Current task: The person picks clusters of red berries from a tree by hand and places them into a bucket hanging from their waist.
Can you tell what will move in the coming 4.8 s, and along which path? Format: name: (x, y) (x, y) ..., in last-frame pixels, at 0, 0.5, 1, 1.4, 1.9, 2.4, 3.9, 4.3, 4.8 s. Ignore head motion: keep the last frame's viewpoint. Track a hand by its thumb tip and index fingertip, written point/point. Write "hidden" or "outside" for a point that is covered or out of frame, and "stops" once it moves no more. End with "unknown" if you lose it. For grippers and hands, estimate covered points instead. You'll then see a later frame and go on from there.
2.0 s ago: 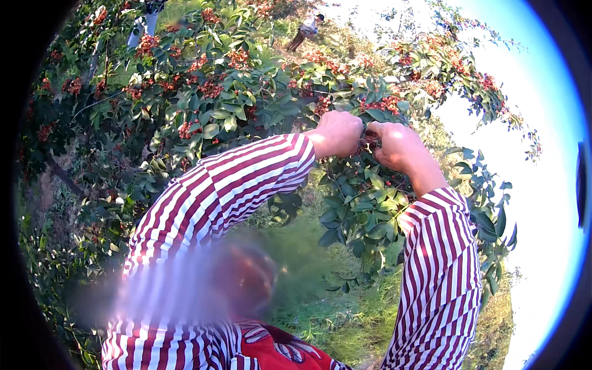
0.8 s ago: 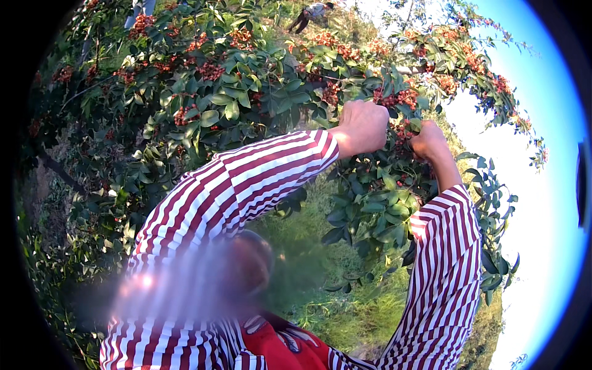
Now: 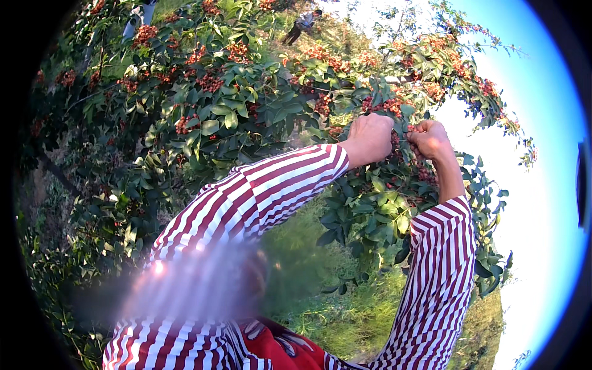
bunch of red berries: (414, 142) (410, 148) (407, 153) (398, 138) (396, 144) (397, 149) (435, 136) (396, 111) (404, 105)
left hand: (380, 139)/(384, 132) (373, 140)/(384, 137) (372, 141)/(382, 137) (376, 141)/(381, 138) (378, 141)/(379, 138) (379, 143)/(379, 141) (395, 106)/(402, 76) (404, 92)/(397, 92) (385, 95)/(389, 98)
right hand: (406, 135)/(415, 139) (388, 140)/(394, 126) (400, 151)/(403, 147) (385, 142)/(386, 134) (399, 144)/(396, 139) (401, 149)/(396, 145) (428, 117)/(421, 113) (399, 113)/(398, 105) (406, 100)/(413, 108)

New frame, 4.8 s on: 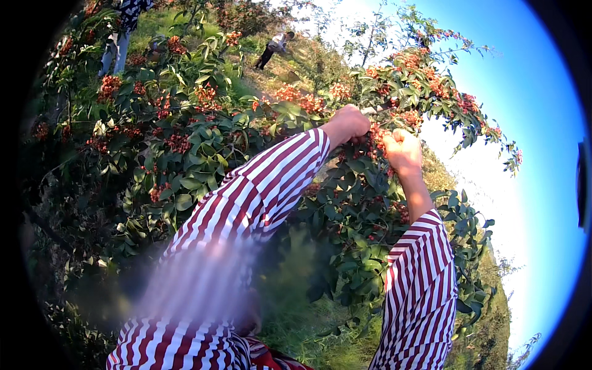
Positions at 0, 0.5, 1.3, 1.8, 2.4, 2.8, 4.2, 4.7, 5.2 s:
bunch of red berries: (382, 143) (397, 148) (388, 155) (423, 147) (378, 151) (388, 155) (369, 149) (367, 157) (354, 153)
left hand: (362, 130)/(366, 134) (361, 128)/(359, 132) (374, 121)/(372, 126) (373, 120)/(371, 125) (375, 112)/(371, 126) (373, 121)/(372, 127) (348, 149)/(349, 143) (333, 158)/(335, 152) (343, 156)/(352, 146)
right hand: (384, 138)/(392, 144) (405, 130)/(402, 132) (388, 137)/(386, 143) (410, 117)/(411, 125) (375, 148)/(373, 142) (384, 129)/(383, 137) (375, 153)/(373, 150) (367, 164)/(374, 163) (362, 160)/(364, 145)

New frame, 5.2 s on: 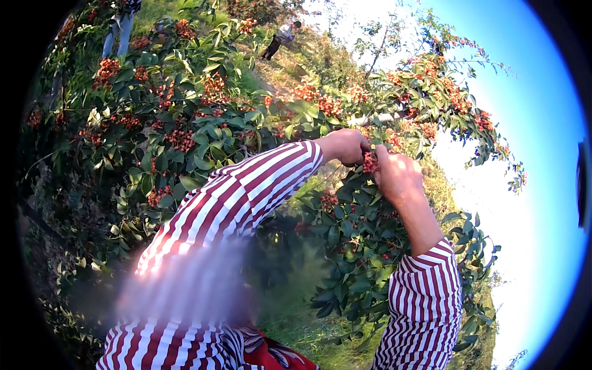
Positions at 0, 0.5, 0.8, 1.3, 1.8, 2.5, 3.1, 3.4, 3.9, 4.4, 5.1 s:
bunch of red berries: (372, 163) (384, 150) (383, 150) (384, 149) (387, 144) (394, 143) (393, 146) (432, 126) (421, 140) (387, 141) (382, 150)
left hand: (359, 164)/(368, 154) (378, 151)/(371, 155) (366, 170)/(360, 165) (357, 169)/(357, 167) (359, 166)/(358, 166) (371, 154)/(376, 150) (371, 154)/(373, 149) (372, 157)/(374, 154) (369, 154)/(370, 155) (371, 155)/(372, 154) (371, 161)/(374, 159)
right hand: (379, 172)/(383, 155) (381, 150)/(383, 142) (389, 150)/(390, 138) (392, 146)/(392, 139) (394, 138)/(397, 137) (394, 143)/(397, 144) (385, 153)/(390, 156) (424, 115)/(426, 120) (414, 133)/(412, 129) (381, 147)/(388, 140) (385, 158)/(388, 149)

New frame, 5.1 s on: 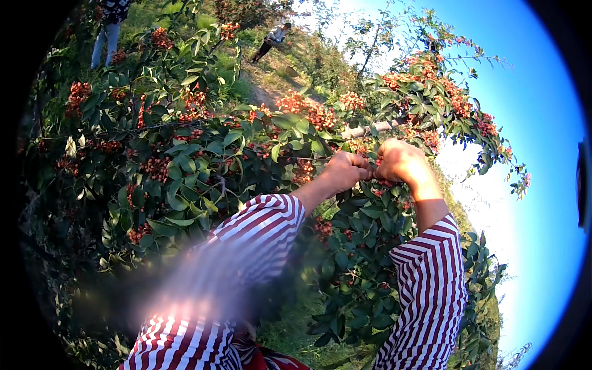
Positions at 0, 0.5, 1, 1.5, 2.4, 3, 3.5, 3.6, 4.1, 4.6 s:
bunch of red berries: (380, 165) (379, 166) hidden hidden (400, 160) (409, 162) (427, 167) (437, 171) (419, 167) (424, 171)
left hand: (368, 176)/(371, 174) (371, 175)/(369, 171) (384, 134)/(382, 131) (369, 155)/(366, 151) (381, 132)/(381, 129) (380, 156)/(383, 154) (384, 162)/(384, 161) (387, 159)/(385, 156) (392, 152)/(386, 144) (377, 150)/(376, 148)
right hand: (383, 174)/(387, 163) (376, 172)/(382, 161) (431, 148)/(433, 151) (391, 156)/(396, 149) (385, 153)/(396, 145) (406, 153)/(401, 149) (426, 154)/(420, 154) (437, 155)/(430, 153) (419, 153)/(415, 155) (425, 158)/(423, 158)

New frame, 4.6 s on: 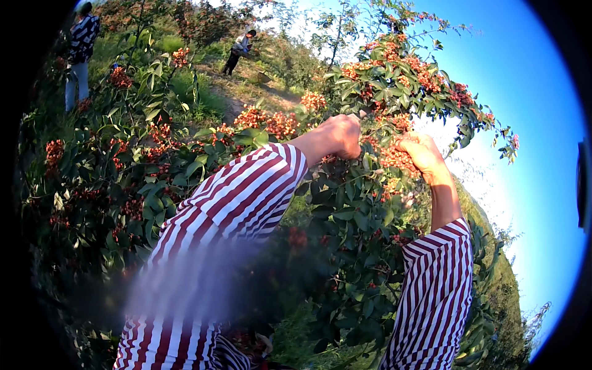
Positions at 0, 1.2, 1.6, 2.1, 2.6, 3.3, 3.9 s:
bunch of red berries: (400, 157) (398, 154) (403, 153) (407, 146) (403, 152) (414, 149) (418, 153)
left hand: (346, 146)/(345, 144) (366, 150)/(369, 147) (352, 119)/(354, 123) (345, 136)/(344, 143) (354, 138)/(352, 133) (350, 128)/(351, 131) (344, 140)/(341, 135)
right hand: (398, 144)/(396, 145) (399, 138)/(398, 139) (406, 139)/(404, 139) (412, 133)/(410, 136) (407, 137)/(407, 139) (420, 134)/(417, 132) (425, 139)/(420, 136)

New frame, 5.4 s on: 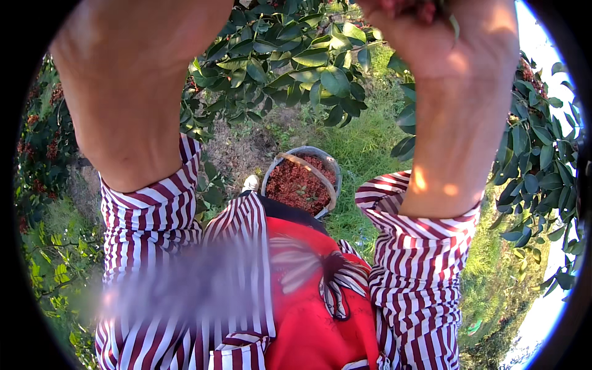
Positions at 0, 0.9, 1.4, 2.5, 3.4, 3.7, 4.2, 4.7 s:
left hand: (430, 105)/(429, 85) (312, 188)/(306, 183) (353, 246)/(354, 220) outside outside outside outside (509, 1)/(507, 1)

